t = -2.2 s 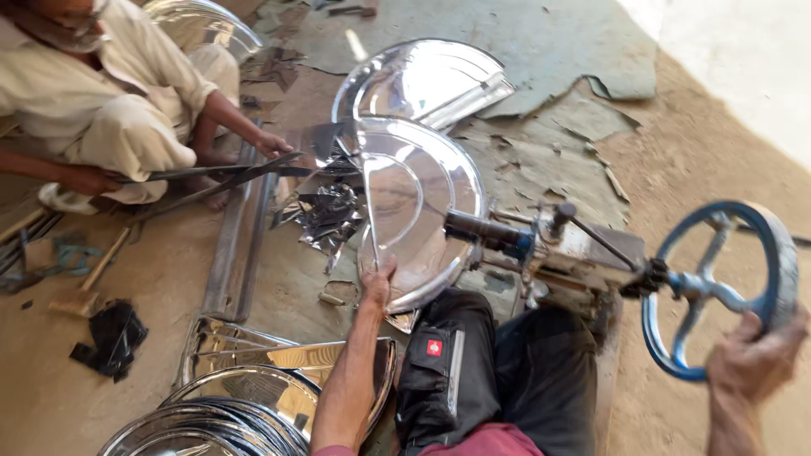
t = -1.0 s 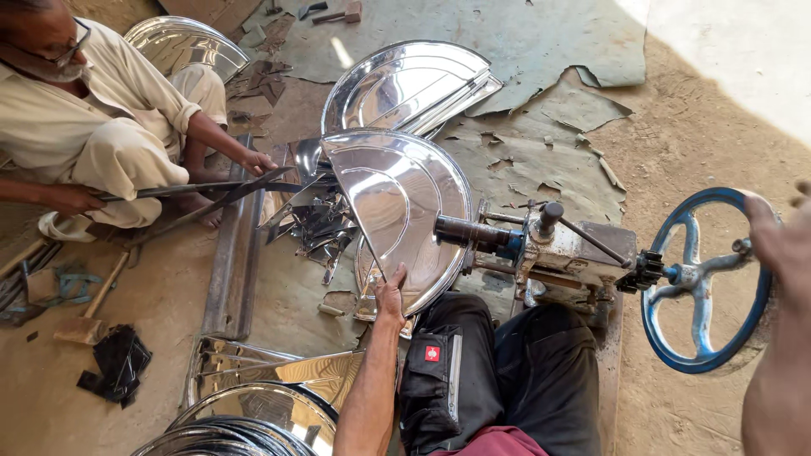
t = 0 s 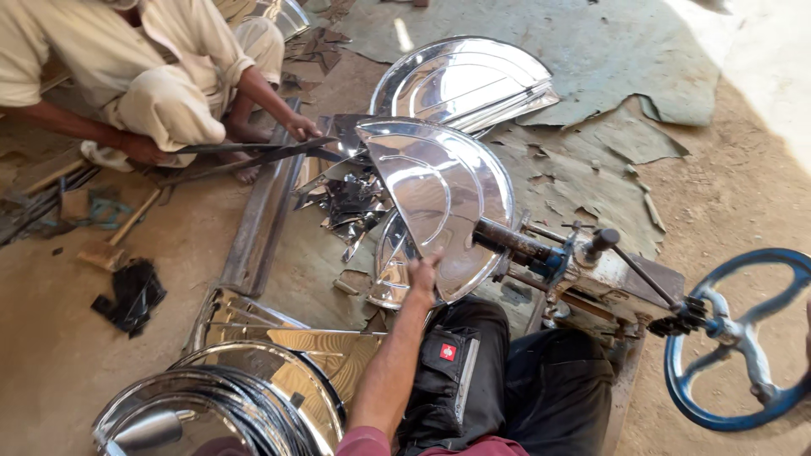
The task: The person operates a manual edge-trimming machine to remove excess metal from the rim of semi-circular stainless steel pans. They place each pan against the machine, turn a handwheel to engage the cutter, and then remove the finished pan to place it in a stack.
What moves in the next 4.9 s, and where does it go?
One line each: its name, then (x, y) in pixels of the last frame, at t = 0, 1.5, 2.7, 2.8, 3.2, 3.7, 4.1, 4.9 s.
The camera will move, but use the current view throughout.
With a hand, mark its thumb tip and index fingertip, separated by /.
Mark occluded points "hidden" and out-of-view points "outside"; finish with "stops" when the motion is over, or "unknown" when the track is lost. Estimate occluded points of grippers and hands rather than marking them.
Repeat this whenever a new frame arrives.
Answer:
semi-circular steel pan: (444, 200) (442, 194) (435, 183) (436, 180) (441, 180) (438, 180) (440, 180) (404, 208)
blue spoked handwheel: (745, 339) (757, 342) (766, 347) (764, 346) (761, 346) (765, 346) (741, 336) (741, 336)
dark metal screw lever: (637, 270) (637, 270) (637, 270) (637, 270) (637, 270) (637, 270) (641, 243) (590, 237)
left hand: (440, 241)/(432, 245) (423, 198)/(418, 202) (428, 193)/(417, 212) (430, 193)/(423, 209) (445, 199)/(439, 197) (445, 196)/(444, 193) (455, 210)/(444, 199) (404, 227)/(398, 215)
right hand: (780, 291)/(789, 311) outside (808, 390)/outside (773, 417)/(787, 428) (794, 392)/(809, 406) (799, 382)/(810, 405) (679, 200)/(669, 215) (549, 260)/(574, 208)

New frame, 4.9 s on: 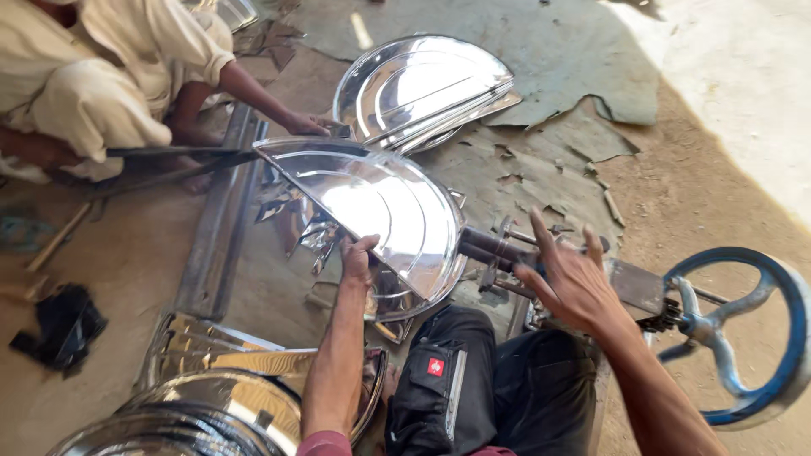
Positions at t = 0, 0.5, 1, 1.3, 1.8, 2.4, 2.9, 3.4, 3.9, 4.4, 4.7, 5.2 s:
semi-circular steel pan: (378, 213) (353, 274) (417, 408) (398, 402) (378, 387) (370, 391) (349, 406) (330, 445) outside (306, 408) (281, 373) (381, 264)
dark metal screw lever: (577, 244) (605, 271) stops
left hand: (378, 233)/(371, 220) (330, 330)/(337, 294) (375, 412)/(393, 367) (402, 412)/(402, 369) (452, 297)/(458, 275) (414, 301)/(412, 275) (357, 372)/(334, 359) outside outside outside (307, 402)/(297, 405) (386, 302)/(393, 297)
right hand: (534, 267)/(556, 213) (422, 297)/(417, 268) (415, 338)/(407, 320) (412, 348)/(405, 337) (417, 347)/(410, 336) (421, 351)/(410, 335) (427, 349)/(413, 339) (432, 346)/(426, 339) (370, 346)/(365, 340) (375, 347)/(373, 331) (375, 342)/(375, 320) (484, 408)/(475, 381)

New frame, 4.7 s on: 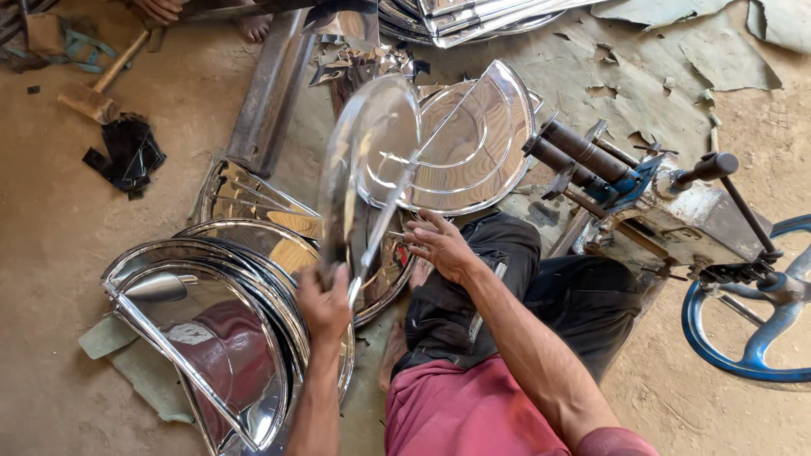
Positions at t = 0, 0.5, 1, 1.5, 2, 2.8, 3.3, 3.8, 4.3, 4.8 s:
semi-circular steel pan: (365, 177) (463, 130) (496, 80) stops
semi-circular steel pan: (213, 348) (213, 348) (213, 348) (208, 342) (184, 337) (442, 248) (395, 223) (404, 158) (413, 142) (419, 142)
dark metal screw lever: (743, 208) (743, 208) (743, 208) (743, 208) (743, 208) (743, 208) (743, 208) (743, 208) (724, 206) (706, 136)
left hand: (343, 266)/(334, 266) (432, 196)/(441, 192) (434, 253)/(419, 207) (283, 337)/(253, 338) (243, 330)/(235, 329) (387, 344)/(378, 353) (330, 286)/(322, 281) (357, 194)/(334, 179) (355, 160)/(340, 134) (357, 161)/(340, 136)
right hand: (417, 228)/(419, 208) (513, 314)/(508, 290) (518, 328)/(514, 314) (514, 322)/(512, 309) (518, 316)/(511, 305) (520, 231)/(504, 210) (465, 249)/(456, 224) (491, 236)/(484, 225) (705, 234)/(732, 239) (720, 108)/(688, 137)

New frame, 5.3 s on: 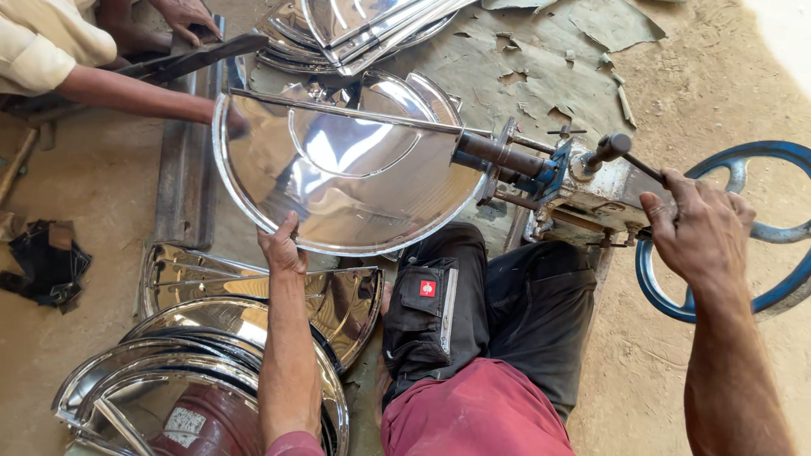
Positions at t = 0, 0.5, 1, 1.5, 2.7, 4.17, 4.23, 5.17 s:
semi-circular steel pan: (345, 177) (341, 175) (343, 177) (344, 175) (352, 189) (355, 190) stops
dark metal screw lever: (644, 167) (645, 166) (648, 166) (606, 168) (648, 188) (714, 188) stops
left hand: (295, 211)/(271, 196) (295, 211)/(274, 194) (292, 213)/(272, 194) (287, 211)/(265, 189) (292, 223)/(268, 203) (256, 219)/(280, 228) (255, 220)/(280, 229) (259, 214)/(274, 219)
right hand: (642, 197)/(665, 176) (628, 201)/(665, 176) (626, 203)/(664, 179) (568, 237)/(571, 204) (672, 217)/(663, 245) (802, 210)/(798, 212) (791, 193)/(784, 201) unknown

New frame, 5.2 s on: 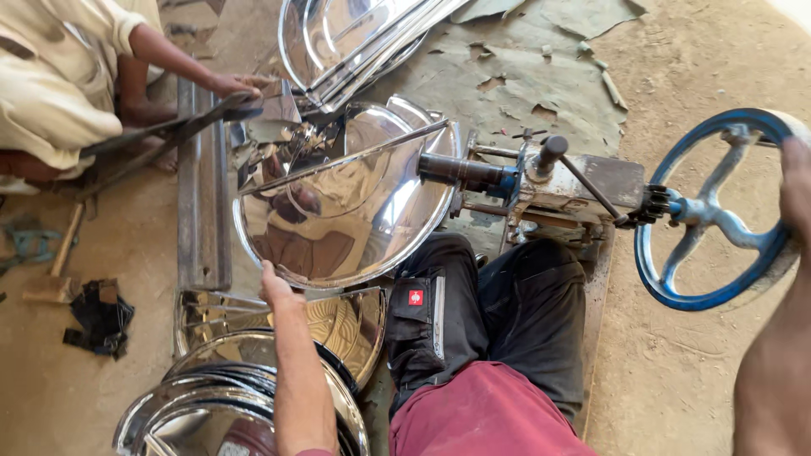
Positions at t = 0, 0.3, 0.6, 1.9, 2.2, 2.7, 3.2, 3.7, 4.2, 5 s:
semi-circular steel pan: (352, 213) (350, 205) (354, 204) (355, 201) (362, 194) (361, 192) (372, 185) (376, 183) (372, 179) (384, 173)
left hand: (264, 252)/(279, 255) (254, 248)/(279, 252) (265, 261)/(287, 264) (260, 249)/(280, 253) (275, 252)/(297, 256) (267, 248)/(290, 252) (308, 255)/(329, 261) (295, 208)/(269, 203) (291, 207)/(280, 218) (301, 218)/(295, 234)

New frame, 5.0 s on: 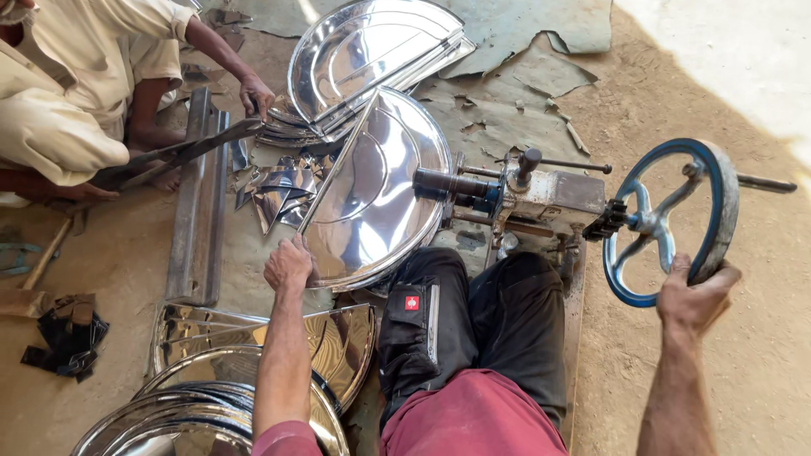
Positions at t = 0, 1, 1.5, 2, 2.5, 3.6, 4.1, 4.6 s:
semi-circular steel pan: (380, 196) (381, 191) (385, 183) (384, 179) (384, 180) (382, 175) (381, 165) (385, 164)
left hand: (301, 233)/(292, 249) (310, 232)/(301, 245) (314, 232)/(305, 249) (320, 224)/(316, 239) (336, 220)/(334, 237) (351, 218)/(358, 230) (359, 210)/(368, 228) (369, 202)/(376, 219)
right hand: (690, 252)/(722, 256) (701, 165)/(736, 157) (686, 263)/(709, 256) (694, 163)/(698, 168) (705, 206)/(750, 202) (696, 162)/(707, 172) (701, 205)/(738, 205) (705, 210)/(725, 209)

